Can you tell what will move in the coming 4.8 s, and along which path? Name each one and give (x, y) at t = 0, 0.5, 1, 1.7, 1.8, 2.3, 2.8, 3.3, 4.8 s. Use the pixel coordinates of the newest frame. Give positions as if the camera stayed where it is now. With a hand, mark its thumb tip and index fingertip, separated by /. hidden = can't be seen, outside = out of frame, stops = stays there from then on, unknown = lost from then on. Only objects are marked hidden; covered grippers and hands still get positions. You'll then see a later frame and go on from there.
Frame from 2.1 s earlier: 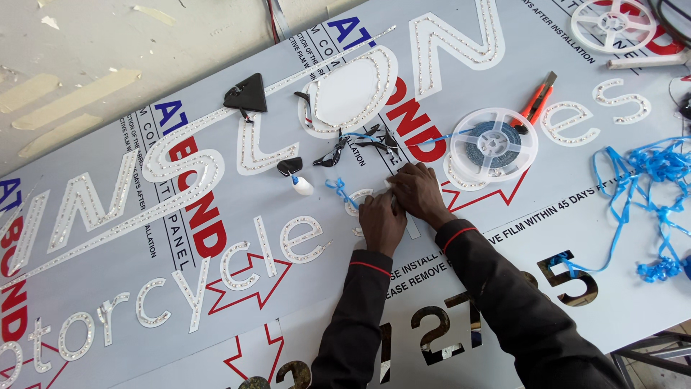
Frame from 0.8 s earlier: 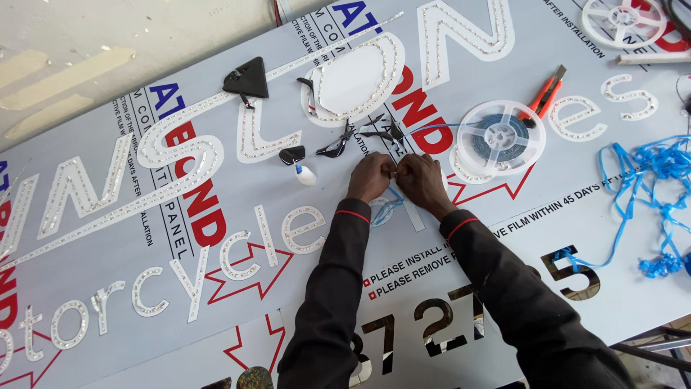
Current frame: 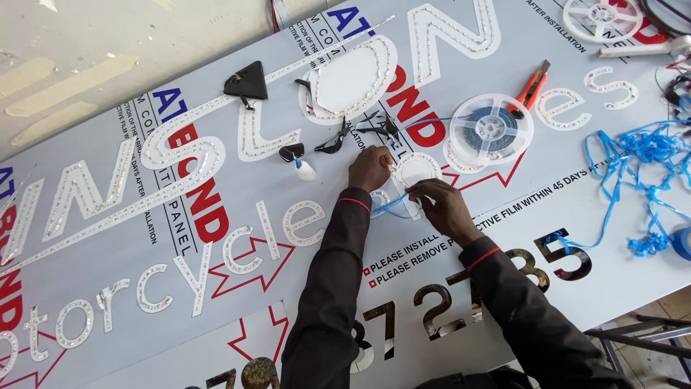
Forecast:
left hand: (388, 166)/(396, 169) (389, 168)/(391, 157) (402, 205)/(401, 209) (400, 227)/(403, 231) (396, 208)/(395, 208) (393, 191)/(398, 176) (391, 189)/(398, 171) (388, 184)/(400, 169) (392, 169)/(397, 167)
right hand: (418, 203)/(410, 205) (416, 212)/(409, 212) (419, 204)/(414, 202) (418, 223)/(414, 212) (417, 225)/(411, 214) (428, 216)/(419, 212) (432, 214)/(422, 208) (437, 195)/(425, 192) (431, 228)/(418, 218)

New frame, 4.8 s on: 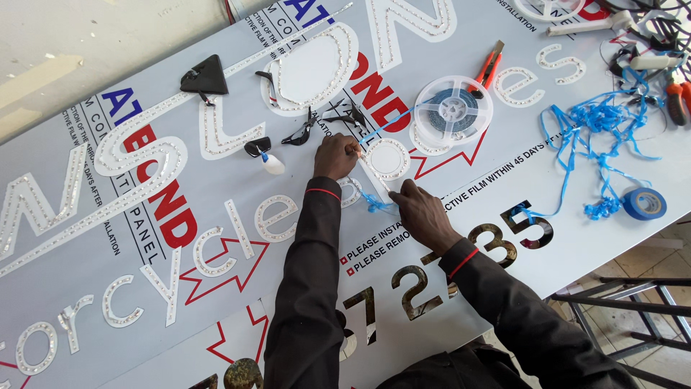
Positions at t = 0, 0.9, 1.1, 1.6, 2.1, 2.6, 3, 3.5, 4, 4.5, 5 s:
orange utility knife: (488, 69) (488, 69) (488, 69) (488, 69) (488, 69) (488, 69) (488, 69) (495, 68) (512, 68) (430, 197) (421, 216)
LED strip with blue backing: (363, 155) (364, 155) (364, 156) (364, 156) (362, 158) (362, 161) (377, 161) (368, 181) (367, 171) (359, 182) (363, 182)
left hand: (361, 155)/(366, 152) (361, 156)/(365, 153) (361, 157)/(364, 153) (376, 167)/(368, 160) (381, 187)/(379, 179) (403, 216)/(393, 210) (396, 212)/(395, 206) (405, 220)/(401, 207) (398, 220)/(401, 214) (395, 220)/(397, 214) (397, 214)/(396, 212)
right hand: (404, 210)/(391, 202) (400, 217)/(388, 210) (401, 217)/(389, 210) (401, 216)/(388, 208) (396, 219)/(401, 189) (420, 222)/(407, 190) (494, 106)/(489, 97) (490, 72)/(490, 70) (515, 84)/(528, 50) (442, 218)/(423, 190) (433, 232)/(414, 212)

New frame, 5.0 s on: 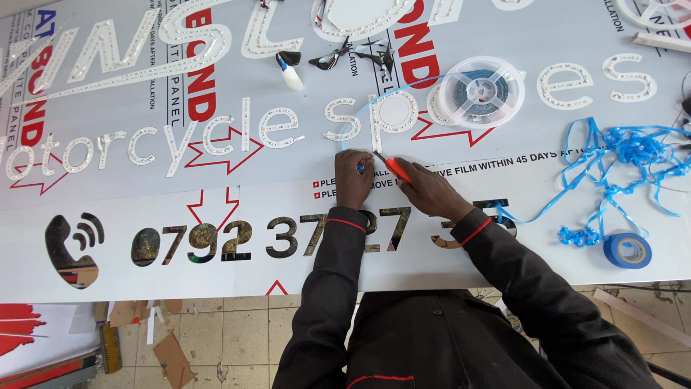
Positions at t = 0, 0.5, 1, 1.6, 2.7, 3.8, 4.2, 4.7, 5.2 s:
orange utility knife: (398, 171) (397, 173) (393, 172) (389, 169) (476, 150) stops
LED strip with blue backing: (354, 116) (356, 112) (355, 113) (356, 113) (360, 102) stops
right hand: (399, 187)/(392, 164) (398, 190)/(390, 168) (398, 189)/(388, 168) (395, 187)/(386, 164) (381, 155)/(379, 154) (380, 154)/(380, 154) (383, 158)/(375, 149) (376, 156)/(372, 152) (382, 152)/(374, 154)

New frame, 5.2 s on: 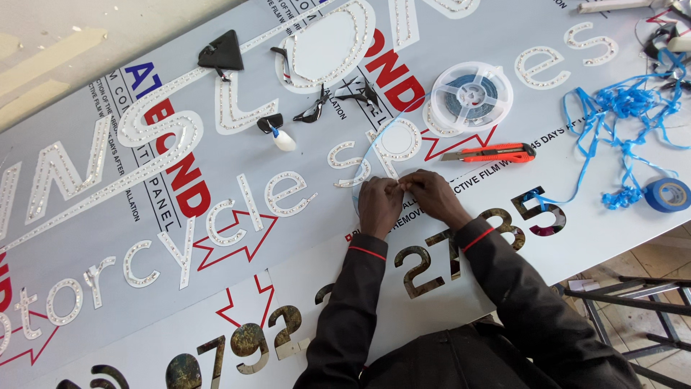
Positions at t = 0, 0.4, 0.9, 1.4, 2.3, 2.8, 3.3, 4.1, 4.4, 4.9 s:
left hand: (403, 187)/(398, 189) (393, 186)/(397, 184) (390, 181)/(391, 184) (392, 180)/(388, 178) (390, 177)/(389, 178) (387, 178)/(389, 177) (395, 176)/(392, 181) (396, 183)/(390, 160) (393, 176)/(390, 158) (396, 178)/(396, 168)

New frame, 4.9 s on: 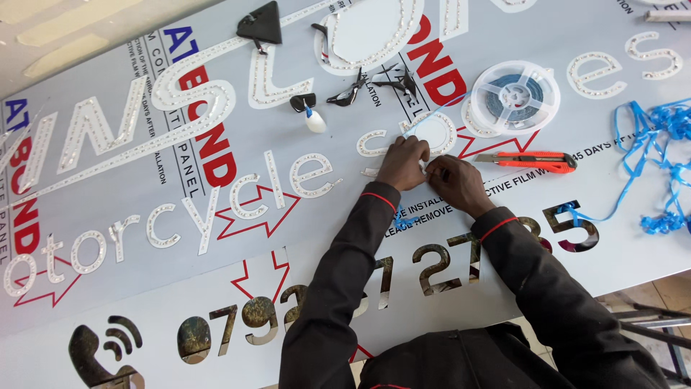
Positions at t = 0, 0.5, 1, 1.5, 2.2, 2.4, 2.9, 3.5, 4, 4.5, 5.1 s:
orange utility knife: (529, 162) (529, 162) (520, 159) (474, 182) (537, 163) (554, 159) (640, 105) outside stops
LED strip with blue backing: (404, 133) (405, 135) (406, 138) (405, 150) stops
tangle of blue backing film: (664, 128) (664, 128) (664, 128) (664, 128) (664, 128) (664, 128) (664, 128) (645, 135) (573, 102) (656, 128) (571, 112)
left hand: (426, 173)/(429, 163) (426, 166)/(425, 149) (423, 174)/(422, 161) (487, 153)/(500, 147) (564, 128)/(572, 134) (585, 122)/(595, 128) (606, 125)/(604, 120) outside/(683, 105) (604, 98)/(614, 91) outside (594, 97)/(593, 88)
right hand: (429, 180)/(427, 174) (426, 179)/(427, 175) (515, 169)/(515, 145) (478, 174)/(474, 161) (559, 154)/(539, 164) (579, 162)/(562, 159) (683, 119)/(662, 94) (682, 143)/(677, 137) outside outside outside

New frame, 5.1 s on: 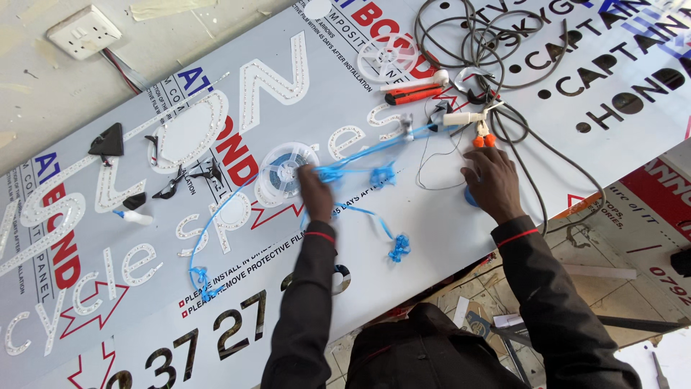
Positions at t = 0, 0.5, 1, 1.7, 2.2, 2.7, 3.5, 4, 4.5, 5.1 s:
tangle of blue backing film: (329, 174) (326, 196) (337, 191) (339, 192) (343, 185) (333, 176) (213, 155) (206, 175) (217, 174) (217, 179)
triangular black scrap: (108, 142) (108, 142) (108, 142) (108, 142) (108, 142) (108, 142) (108, 142) (108, 142) (108, 142) (68, 147)
small black tape scrap: (135, 201) (135, 201) (135, 201) (135, 201) (135, 201) (135, 201) (135, 201) (125, 180) (129, 148) hidden
twisted black tape scrap: (212, 173) (212, 173) (212, 173) (212, 173) (212, 173) (212, 173) (188, 157) (190, 177) (204, 179) (203, 178)
narrow black tape scrap: (152, 140) (152, 140) (152, 140) (152, 140) (152, 140) (152, 140) (152, 140) (152, 140) (149, 138) (67, 137)
crumpled black and white scrap: (423, 125) (366, 171) (360, 193) (349, 188) (329, 175) hidden hidden hidden hidden hidden
curled black and white scrap: (475, 86) (475, 86) (475, 86) (465, 72) (367, 158) (342, 177) hidden hidden hidden hidden
left hand: (315, 167)/(314, 160) (348, 227)/(345, 206) (352, 202)/(362, 176) (350, 192)/(354, 180) (327, 173)/(327, 164) (307, 164)/(314, 160) (102, 225)/(96, 209) (118, 178)/(120, 182) (118, 146)/(119, 146) (36, 147)/(31, 149)
right hand: (461, 172)/(463, 158) (466, 131)/(457, 111) (369, 204)/(354, 199) (457, 72)/(458, 30) (376, 157)/(363, 148) (347, 172)/(324, 175) (149, 165)/(161, 146) (157, 184)/(153, 181) (171, 183)/(166, 178) (167, 184)/(165, 179)

